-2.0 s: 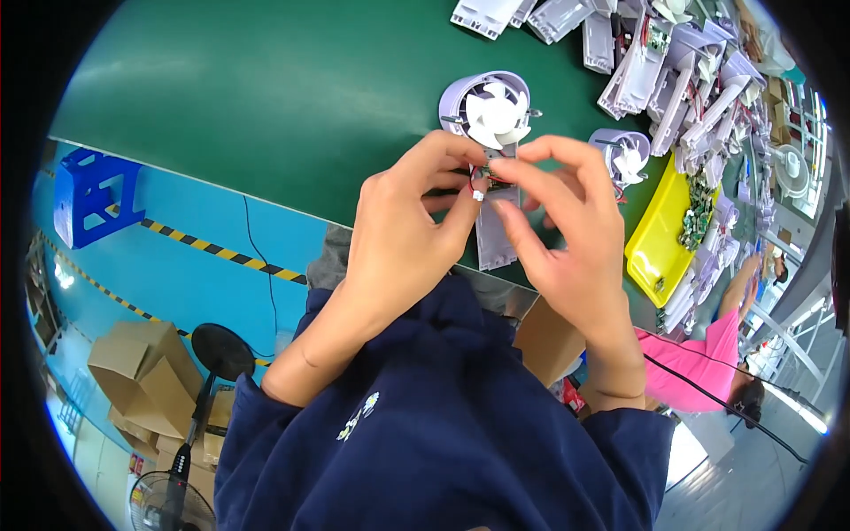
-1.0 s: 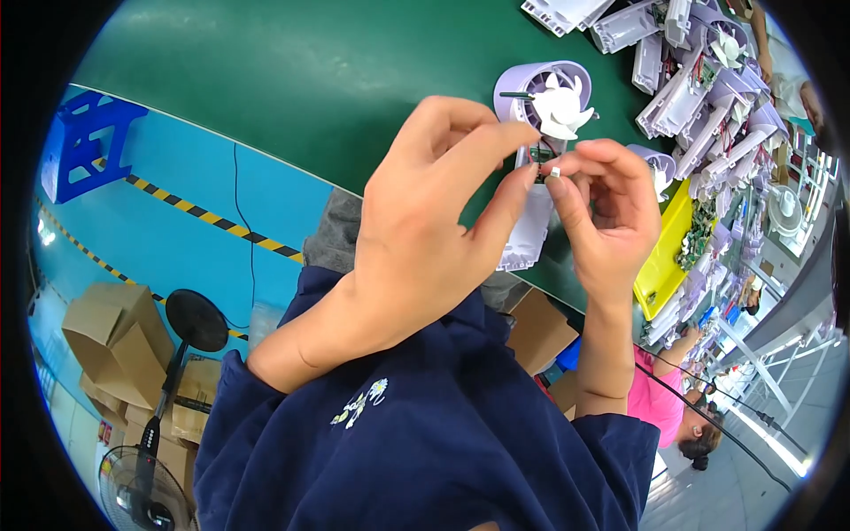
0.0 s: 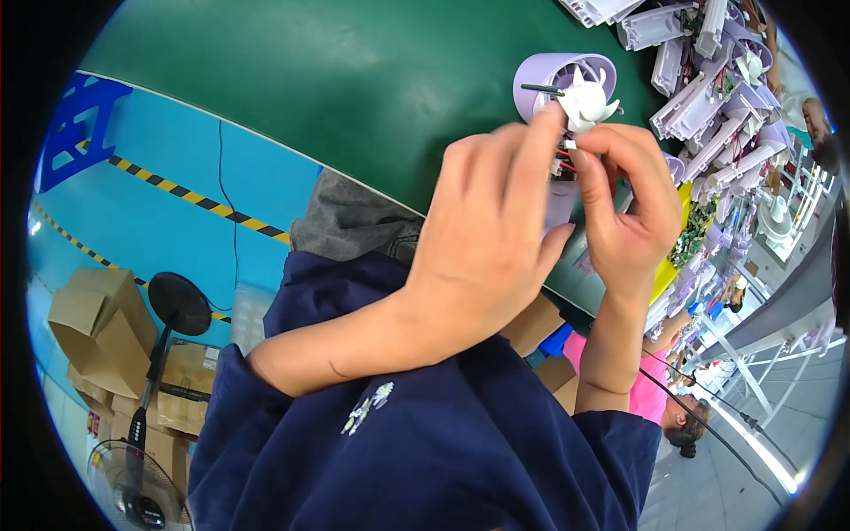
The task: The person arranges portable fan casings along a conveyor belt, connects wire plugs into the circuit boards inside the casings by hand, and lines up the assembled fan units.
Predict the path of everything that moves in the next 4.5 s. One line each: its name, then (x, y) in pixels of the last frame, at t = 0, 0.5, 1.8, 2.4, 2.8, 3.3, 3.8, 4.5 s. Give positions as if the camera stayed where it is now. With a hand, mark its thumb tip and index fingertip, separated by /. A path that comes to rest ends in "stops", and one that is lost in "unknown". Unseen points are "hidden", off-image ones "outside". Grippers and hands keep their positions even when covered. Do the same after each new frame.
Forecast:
lavender handheld fan casing with circuit board: (564, 139) (553, 133) (554, 126) (565, 142) (560, 164) (554, 169) (570, 187) (644, 199)
left hand: (539, 213)/(554, 100) (499, 130)/(531, 101) (511, 138)/(513, 133) (532, 124)/(530, 101) (532, 173)/(532, 157) (521, 183)/(528, 170) (511, 182)/(524, 152) (661, 61)/(642, 4)
right hand: (573, 151)/(581, 137) (587, 138)/(582, 117) (595, 135)/(594, 119) (651, 148)/(660, 114) (543, 182)/(602, 147) (517, 195)/(572, 151) (594, 252)/(647, 243) (659, 192)/(695, 179)

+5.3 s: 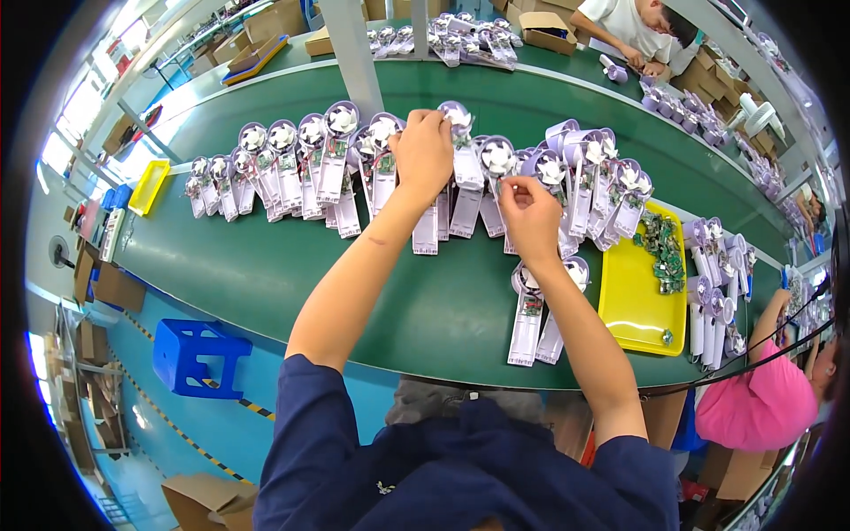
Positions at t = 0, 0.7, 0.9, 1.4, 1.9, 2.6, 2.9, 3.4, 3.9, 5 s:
lavender handheld fan casing with circuit board: (505, 186) (460, 331) (444, 337) (454, 333) (457, 337) (460, 336) (462, 333) (458, 325) (454, 330) (467, 322)
lavender handheld fan casing with circuit board: (425, 192) (421, 317) (403, 313) (408, 303) stops
left hand: (448, 121)/(444, 121) (402, 310)/(409, 303) (392, 304)/(395, 289) (443, 351)/(444, 326) (447, 355)/(449, 334) (455, 355)/(452, 337) (452, 351)/(451, 332) (457, 348)/(454, 338) (459, 357)/(454, 346) (473, 360)/(456, 325)
right hand: (503, 184)/(504, 180) (474, 323)/(477, 317) (450, 338)/(447, 329) (466, 349)/(458, 332) (475, 355)/(463, 339) (477, 334)/(474, 327) (481, 337)/(481, 332) (477, 340)/(471, 333) (471, 346)/(473, 345) (478, 340)/(471, 334)

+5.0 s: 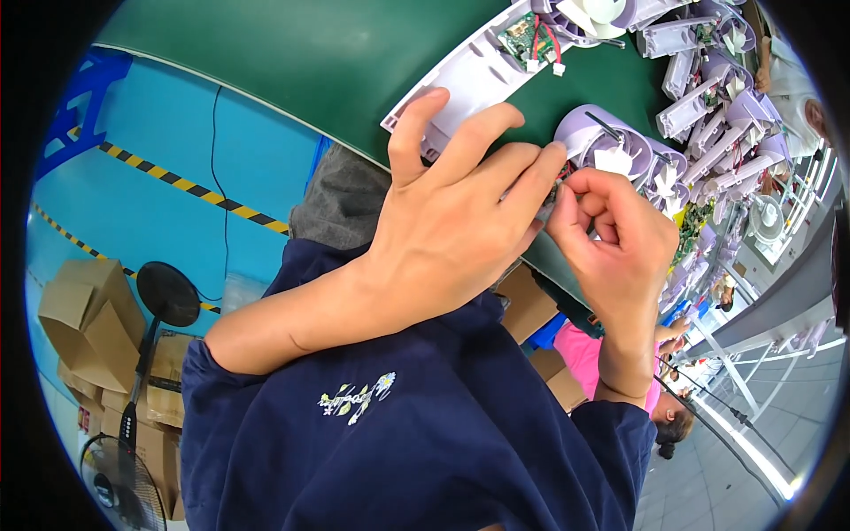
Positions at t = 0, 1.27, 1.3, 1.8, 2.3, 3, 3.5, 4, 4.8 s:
lavender handheld fan casing with circuit board: (578, 166) (567, 179) (568, 177) (579, 167) (609, 136) (595, 152) (604, 136) (600, 167) (591, 212)
left hand: (522, 209)/(554, 153) (522, 212)/(543, 158) (521, 212)/(544, 153) (517, 210)/(574, 128) (549, 195)/(638, 126) (540, 197)/(568, 140) (551, 203)/(580, 154) (570, 212)/(578, 202) (574, 222)/(564, 181)
right hand: (560, 195)/(570, 187) (571, 194)/(574, 173) (566, 196)/(566, 175) (556, 192)/(563, 179) (618, 160)/(622, 146) (621, 175)/(627, 165) (638, 177)/(633, 158) (645, 175)/(631, 154) (644, 223)/(654, 198)

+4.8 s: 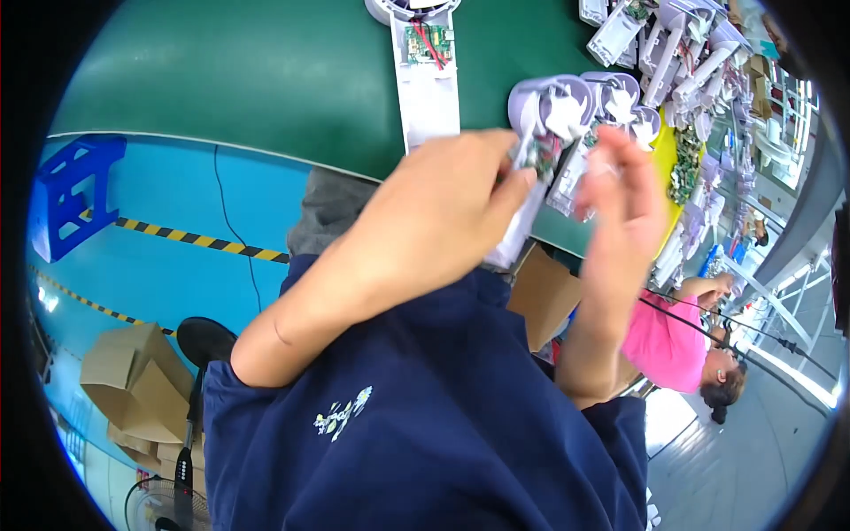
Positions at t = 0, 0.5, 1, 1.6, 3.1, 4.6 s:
lavender handheld fan casing with circuit board: (538, 159) (532, 162) (531, 168) (563, 144) (568, 105) (568, 105)
lavender handheld fan casing with circuit board: (425, 50) (425, 50) (425, 50) (425, 50) (451, 103) (451, 104)
left hand: (520, 173)/(505, 140) (521, 181)/(515, 161) (519, 190)/(517, 160) (546, 167)/(544, 128) (429, 115)/(441, 91) (437, 103)/(435, 88)
right hand: (595, 151)/(602, 124) (531, 191)/(559, 148) (527, 200)/(549, 162) (603, 197)/(623, 176) (464, 97)/(477, 63) (459, 118)/(461, 104)

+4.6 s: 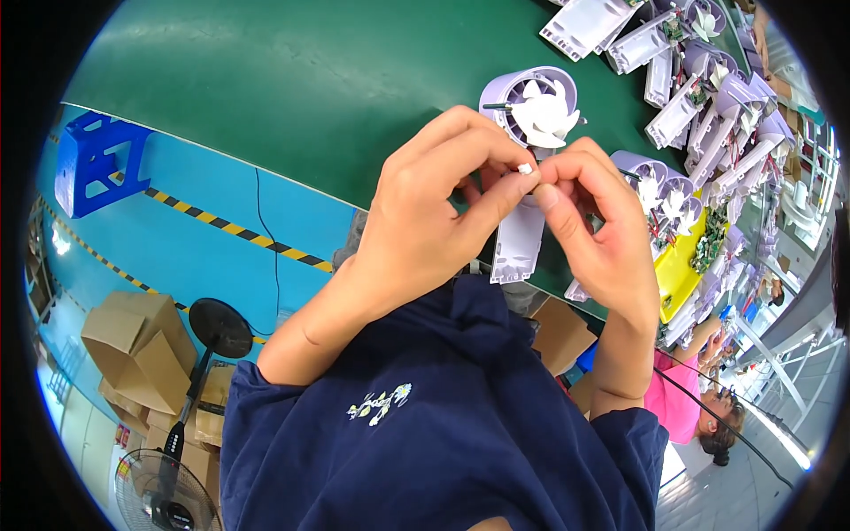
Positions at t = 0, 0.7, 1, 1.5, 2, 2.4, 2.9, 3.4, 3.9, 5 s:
lavender handheld fan casing with circuit board: (526, 175) (522, 172) (524, 174) (529, 174) (539, 174) (541, 171) (538, 169) (545, 162) (532, 159) (530, 158)
left hand: (517, 177)/(519, 162) (517, 161)/(507, 157) (516, 169)/(511, 159) (500, 178)/(517, 158) (512, 174)/(524, 152) (512, 176)/(524, 155) (518, 172)/(526, 156) (522, 173)/(528, 159) (512, 161)/(520, 143) (512, 181)/(506, 114)
right hand: (533, 194)/(537, 180) (532, 172)/(535, 154) (535, 179)/(543, 168) (548, 191)/(557, 181) (558, 190)/(565, 176) (558, 191)/(566, 176) (550, 183)/(553, 166) (560, 177)/(562, 160) (557, 179)/(557, 156) (541, 174)/(544, 140)

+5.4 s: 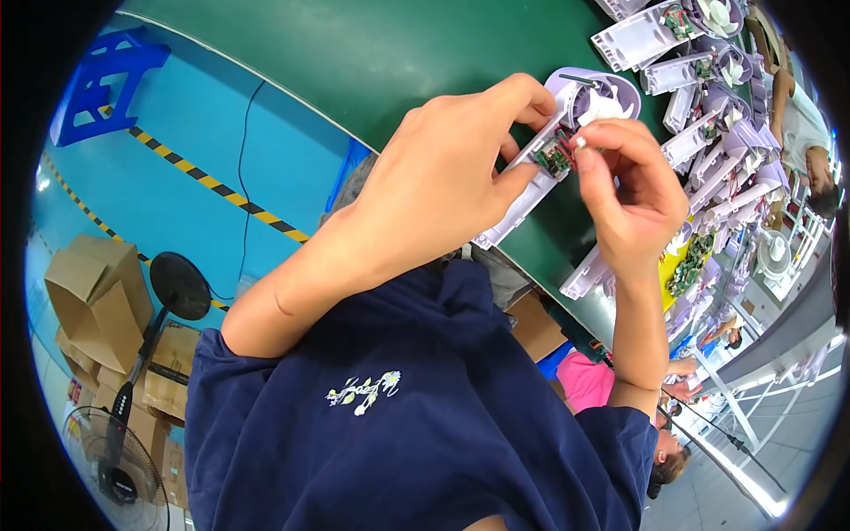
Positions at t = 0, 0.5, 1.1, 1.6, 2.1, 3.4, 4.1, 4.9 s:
lavender handheld fan casing with circuit board: (555, 155) (561, 148) (554, 159) (561, 131) (567, 109) (581, 121) (557, 130) (571, 173)
left hand: (529, 160)/(547, 110) (541, 153)/(556, 117) (544, 141)/(553, 125) (498, 203)/(528, 108) (541, 71)/(510, 8) (583, 141)/(563, 61) (574, 138)/(542, 73) (546, 200)/(590, 146)
right hand: (575, 151)/(581, 131) (587, 164)/(591, 110) (569, 159)/(570, 133) (581, 137)/(591, 123) (591, 113)/(594, 103) (607, 132)/(622, 127) (598, 170)/(627, 111) (650, 237)/(694, 230)

